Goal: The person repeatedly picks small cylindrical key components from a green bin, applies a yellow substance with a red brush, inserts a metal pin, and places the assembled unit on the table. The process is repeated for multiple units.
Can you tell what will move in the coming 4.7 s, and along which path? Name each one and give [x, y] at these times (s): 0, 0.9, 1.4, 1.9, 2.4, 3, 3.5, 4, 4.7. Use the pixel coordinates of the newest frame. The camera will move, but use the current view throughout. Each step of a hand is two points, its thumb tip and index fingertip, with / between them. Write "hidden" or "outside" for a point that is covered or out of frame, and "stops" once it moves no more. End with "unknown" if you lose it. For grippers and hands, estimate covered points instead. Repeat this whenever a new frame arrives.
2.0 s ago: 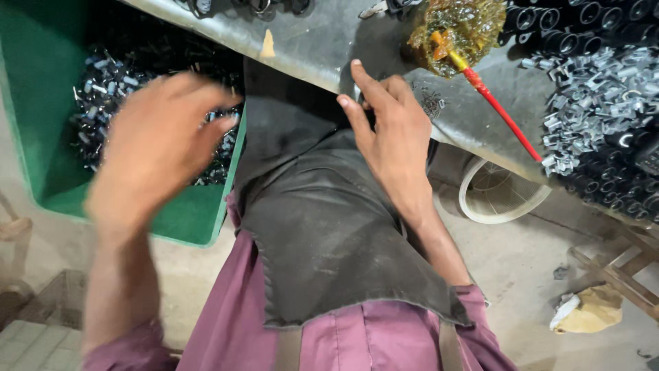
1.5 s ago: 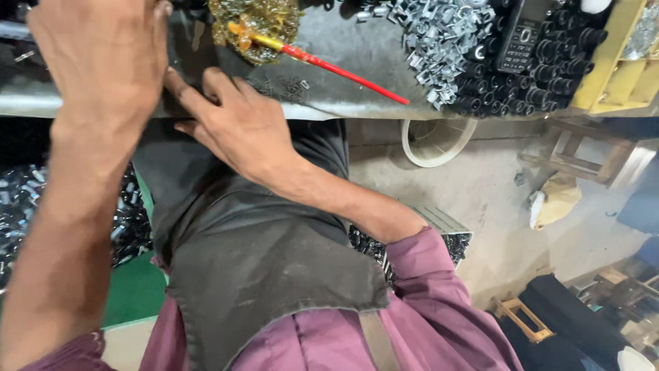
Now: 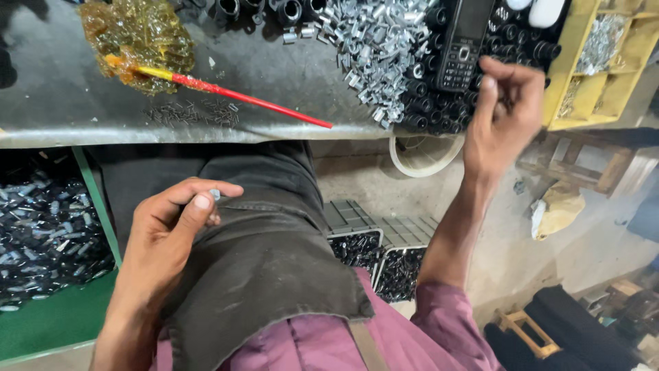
red-handled brush: [221, 92] [221, 92] [221, 92] [221, 92] [221, 92] [221, 92] [221, 92] [221, 92] [280, 79]
grey lock cylinder with key: [213, 196] [220, 203] [433, 349] [433, 356] [429, 342] [171, 191] [174, 194] [176, 200] [131, 135]
left hand: [210, 198]/[230, 196] [218, 218]/[223, 201] [379, 355]/[388, 333] [400, 360]/[393, 336] [372, 357]/[364, 328] [167, 208]/[181, 189] [158, 209]/[185, 187] [161, 210]/[187, 189] [119, 166]/[133, 150]
right hand: [495, 78]/[498, 77] [253, 207]/[256, 197] [210, 229]/[217, 220] [189, 223]/[196, 215] [190, 219]/[191, 209] [194, 203]/[204, 194] [193, 203]/[196, 192] [200, 205]/[205, 195] [307, 71]/[295, 59]

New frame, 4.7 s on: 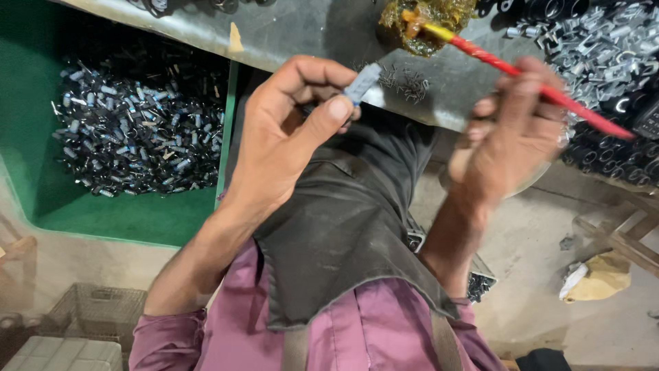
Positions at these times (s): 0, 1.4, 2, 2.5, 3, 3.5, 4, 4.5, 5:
red-handled brush: [518, 75] [478, 72] [478, 72] [478, 72] [478, 72] [478, 72] [478, 72] [475, 70] [538, 89]
grey lock cylinder with key: hidden hidden hidden outside [332, 116] [350, 127] [356, 131] [362, 100] [388, 44]
right hand: [533, 74]/[520, 57] [349, 101]/[356, 69] [343, 94]/[340, 63] [363, 99]/[373, 95] [356, 136]/[372, 128] [356, 144]/[369, 135] [360, 143]/[375, 138] [507, 95]/[499, 70] [565, 87]/[552, 79]

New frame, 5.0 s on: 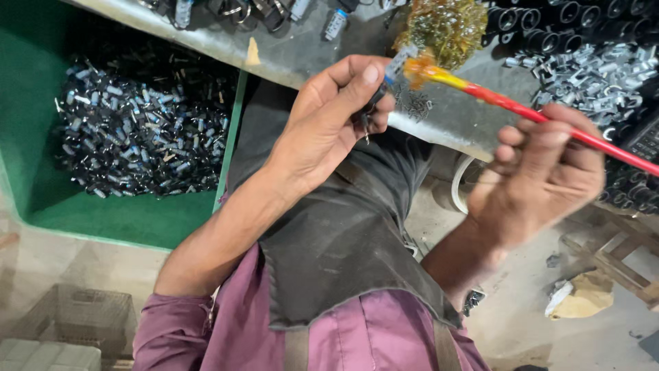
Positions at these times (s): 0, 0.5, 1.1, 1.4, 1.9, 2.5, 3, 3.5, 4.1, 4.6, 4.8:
red-handled brush: [535, 116] [473, 71] [473, 71] [473, 71] [473, 71] [553, 111] [551, 127] [469, 79] stops
grey lock cylinder with key: [335, 24] [335, 24] [312, 24] [351, 126] [367, 145] [372, 124] [398, 91] hidden hidden hidden hidden
grey lock cylinder with key: [300, 8] [300, 8] [300, 8] [300, 8] [300, 8] [300, 8] [300, 8] [300, 8] [272, 40] [351, 127] [359, 135]
left hand: [364, 75]/[382, 74] [276, 144]/[284, 126] [311, 45]/[291, 28] [344, 128]/[363, 115] [357, 153]/[375, 142] [352, 132]/[361, 117] [362, 101]/[381, 99] [218, 139]/[205, 127] [299, 37]/[283, 32] [342, 138]/[359, 121] [348, 141]/[364, 132]
right hand: [559, 116]/[548, 107] [374, 139]/[376, 117] [347, 121]/[350, 111] [370, 149]/[386, 148] [375, 157]/[395, 148] [569, 117]/[563, 105] [561, 127]/[551, 123] [366, 126]/[371, 98] [350, 114]/[353, 103] [366, 150]/[381, 145] [364, 149]/[380, 142]

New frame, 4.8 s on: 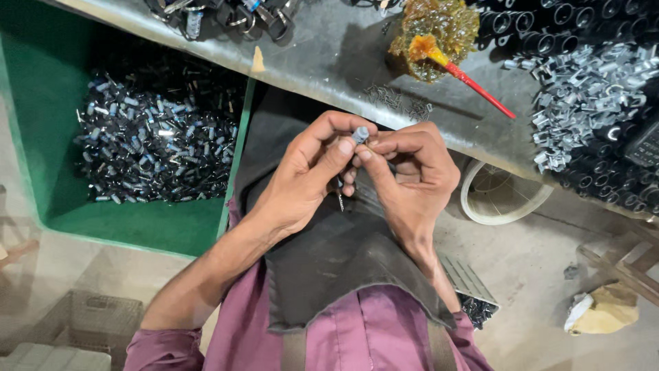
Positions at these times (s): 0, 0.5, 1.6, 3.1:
red-handled brush: [465, 80] [465, 80] [544, 102] [471, 73]
grey lock cylinder with key: [359, 136] [369, 153] [389, 97] hidden
left hand: [349, 142]/[365, 134] [358, 151]/[382, 147] [362, 103]/[383, 99] [303, 68]/[321, 71]
right hand: [365, 150]/[380, 144] [378, 165]/[408, 141] [549, 98]/[532, 92] [356, 160]/[361, 162]

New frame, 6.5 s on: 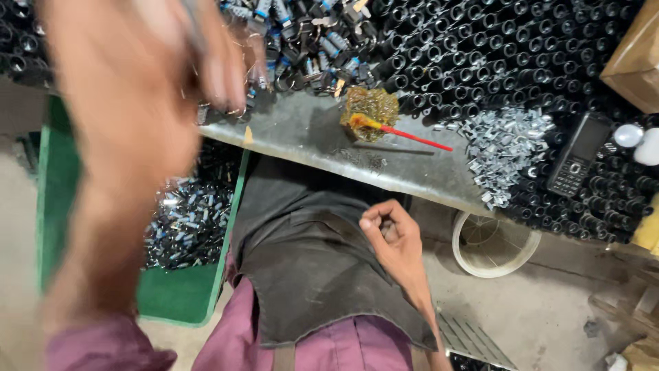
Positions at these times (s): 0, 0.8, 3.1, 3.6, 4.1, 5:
grey lock cylinder with key: hidden hidden hidden [289, 172] [316, 170] [341, 184]
right hand: [364, 221]/[368, 217] [335, 217]/[354, 199] [325, 174]/[319, 158] [332, 179]/[338, 170] [335, 185]/[340, 177] [349, 193]/[356, 187]

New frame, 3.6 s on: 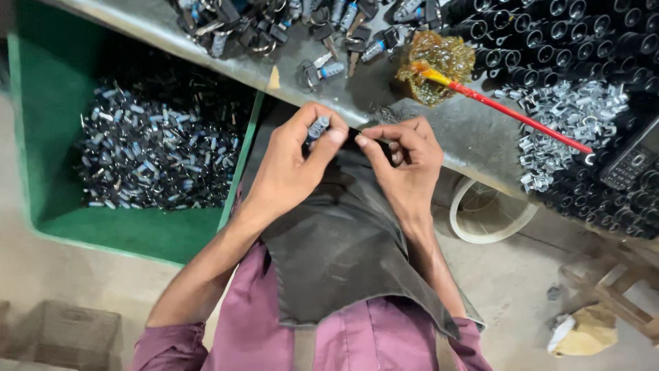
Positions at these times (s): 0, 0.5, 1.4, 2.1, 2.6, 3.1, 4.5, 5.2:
red-handled brush: [501, 108] [501, 108] [501, 108] [501, 108] [526, 133] [501, 112] [501, 112] [521, 136]
grey lock cylinder with key: [317, 129] [349, 129] [375, 149] [373, 136] [400, 96] hidden hidden hidden
grey lock cylinder with key: [329, 70] [329, 70] [329, 70] [329, 70] [329, 70] [329, 70] [369, 169] [394, 97]
left hand: [339, 133]/[340, 131] [369, 128]/[353, 127] [367, 155]/[379, 145] [360, 152]/[369, 131] [376, 101]/[391, 101] [237, 172]/[242, 157] [353, 173]/[369, 161] [370, 100]/[388, 99]
right hand: [362, 140]/[371, 131] [364, 147]/[372, 140] [382, 160]/[393, 155] [490, 126]/[510, 103] [549, 136]/[539, 132] [360, 150]/[364, 122] [406, 168]/[426, 136] [527, 133]/[523, 127]

